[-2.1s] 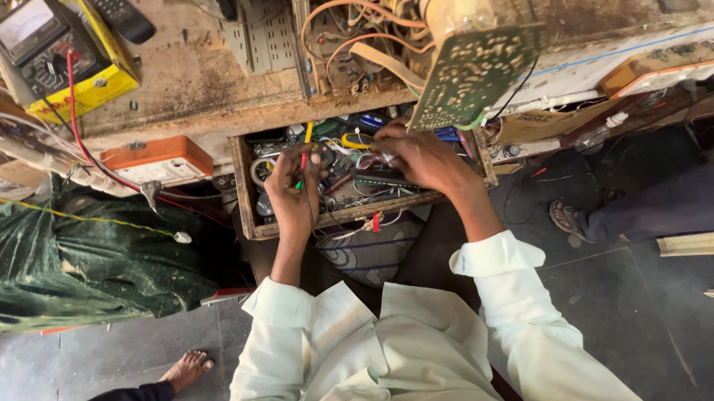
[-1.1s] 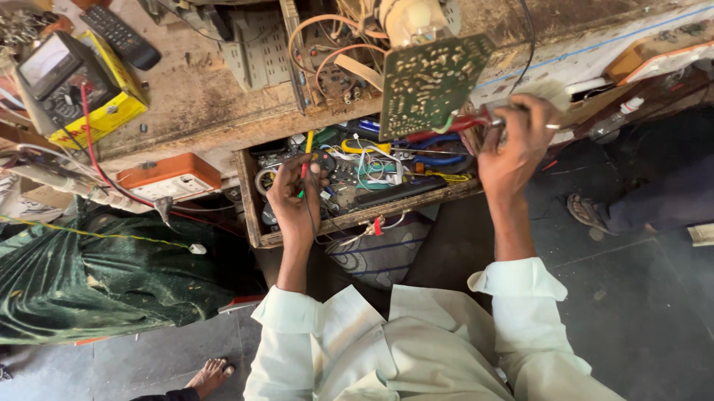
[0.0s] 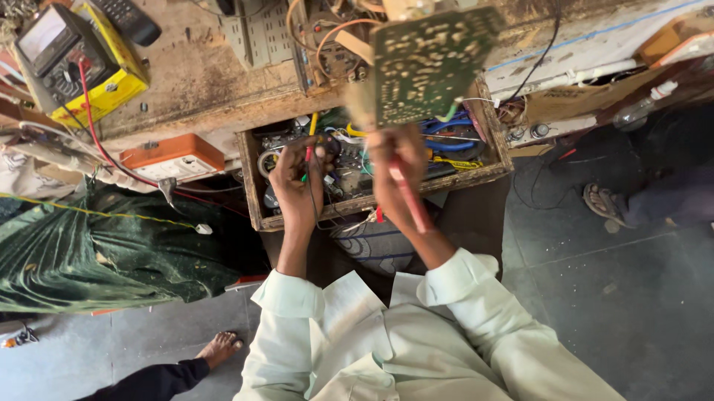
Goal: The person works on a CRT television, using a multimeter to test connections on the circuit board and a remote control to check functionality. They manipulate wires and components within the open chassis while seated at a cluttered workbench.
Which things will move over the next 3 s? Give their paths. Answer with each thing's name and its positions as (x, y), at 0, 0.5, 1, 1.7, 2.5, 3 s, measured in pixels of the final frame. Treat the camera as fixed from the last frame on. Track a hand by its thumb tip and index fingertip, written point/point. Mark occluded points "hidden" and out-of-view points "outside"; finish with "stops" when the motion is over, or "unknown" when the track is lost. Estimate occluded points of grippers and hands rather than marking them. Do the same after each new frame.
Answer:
paintbrush with red handle: (388, 156) (360, 164) (339, 168) (378, 150) stops
black AV cable with red and yellow plugs: (310, 178) (313, 178) (298, 181) (292, 176) (336, 174) (352, 168)
left hand: (316, 152)/(316, 143) (316, 152)/(314, 141) (302, 156)/(295, 145) (293, 148)/(286, 137) (337, 162)/(337, 153) (342, 164)/(342, 151)
right hand: (372, 134)/(370, 135) (332, 145)/(340, 142) (310, 154)/(315, 156) (388, 160)/(389, 135) (382, 161)/(382, 137) (376, 159)/(379, 136)

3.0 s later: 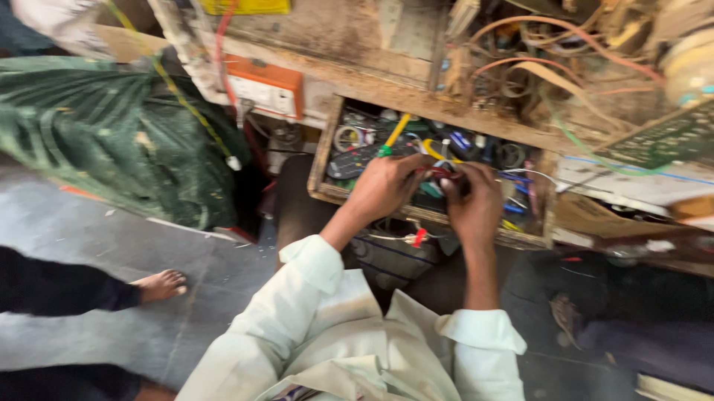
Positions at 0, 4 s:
black AV cable with red and yellow plugs: (426, 180) (417, 195)
right hand: (445, 184)/(460, 166) (437, 185)/(440, 170)

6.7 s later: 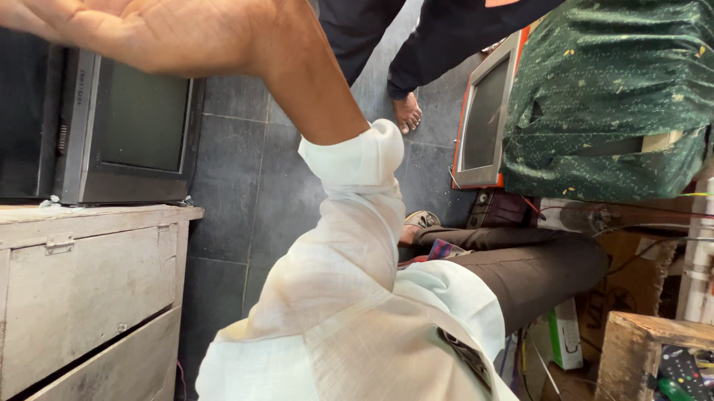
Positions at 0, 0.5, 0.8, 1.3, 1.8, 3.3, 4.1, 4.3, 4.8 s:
black AV cable with red and yellow plugs: hidden hidden (689, 386) outside outside outside outside outside outside
right hand: outside/(51, 23) (311, 100)/(278, 73) (499, 165)/(497, 136) outside outside outside outside outside outside

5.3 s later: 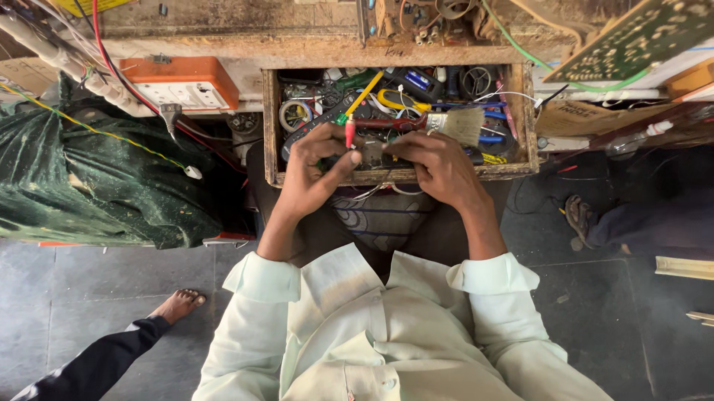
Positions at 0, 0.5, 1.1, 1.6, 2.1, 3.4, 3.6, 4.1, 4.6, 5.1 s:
black AV cable with red and yellow plugs: (359, 148) (358, 158) (364, 163) (366, 148) (434, 142) (415, 109) (415, 109) (413, 110) (409, 111) (417, 127)
left hand: (358, 158)/(356, 154) (357, 157)/(350, 152) (359, 170)/(356, 168) (363, 192)/(361, 150) (364, 194)/(373, 168) (369, 164)/(370, 162) (370, 163)/(370, 161) (370, 162)/(369, 163) stops
right hand: (421, 164)/(390, 151) (400, 192)/(387, 174) (377, 180)/(369, 171) (382, 137)/(370, 126) (481, 93)/(486, 77) (432, 60)/(441, 53) (430, 61)/(439, 53) (427, 57)/(438, 51) (426, 58)/(440, 53) (444, 79)/(448, 67)

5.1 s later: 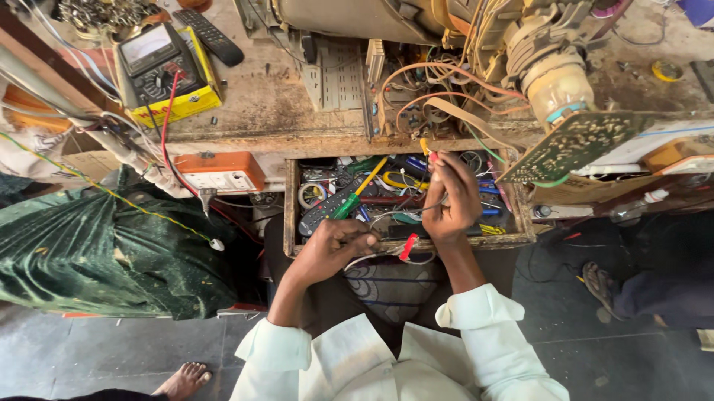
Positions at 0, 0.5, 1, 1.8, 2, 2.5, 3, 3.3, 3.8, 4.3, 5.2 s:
black AV cable with red and yellow plugs: (418, 208) (405, 203) (404, 200) (410, 201) (409, 200) (407, 195) stops
right hand: (437, 169)/(439, 160) (412, 166)/(422, 163) (415, 163)/(422, 158) (416, 160)/(423, 153) (416, 159)/(422, 151) (414, 156)/(420, 148) (413, 161)/(419, 153) (412, 164)/(417, 158) (409, 167)/(415, 160) (416, 171)/(417, 163) (414, 172)/(416, 165)

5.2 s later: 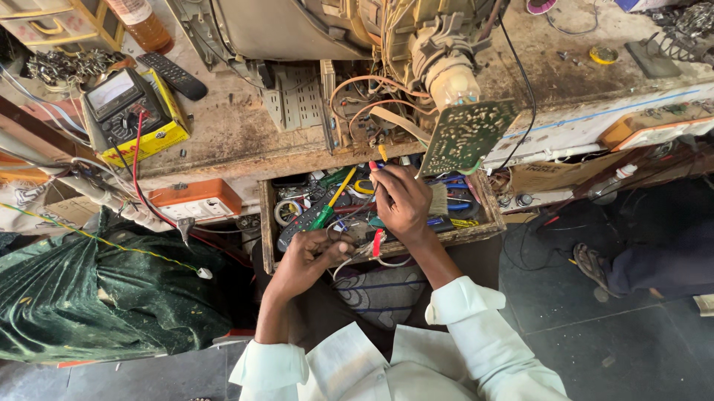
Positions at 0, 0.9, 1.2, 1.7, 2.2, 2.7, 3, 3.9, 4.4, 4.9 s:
long remote control with white and green buttons: (433, 225) (433, 225) (433, 225) (433, 225) (433, 225) (433, 225) (433, 225) (418, 231) (436, 212) (535, 131)
left hand: (345, 248)/(350, 242) (346, 247)/(348, 243) (344, 246)/(341, 239) (333, 239)/(339, 227) (322, 226)/(326, 210) (330, 225)/(334, 214) (336, 219)/(341, 209) (328, 200)/(353, 190) stops
right hand: (375, 177)/(375, 170) (373, 174)/(375, 168) (375, 171)/(379, 165) (381, 165)/(383, 160) (382, 164)/(383, 158) (375, 166)/(378, 160) (377, 168)/(379, 160) (427, 246)/(421, 217) (458, 212)/(457, 200) (533, 164)/(534, 137)

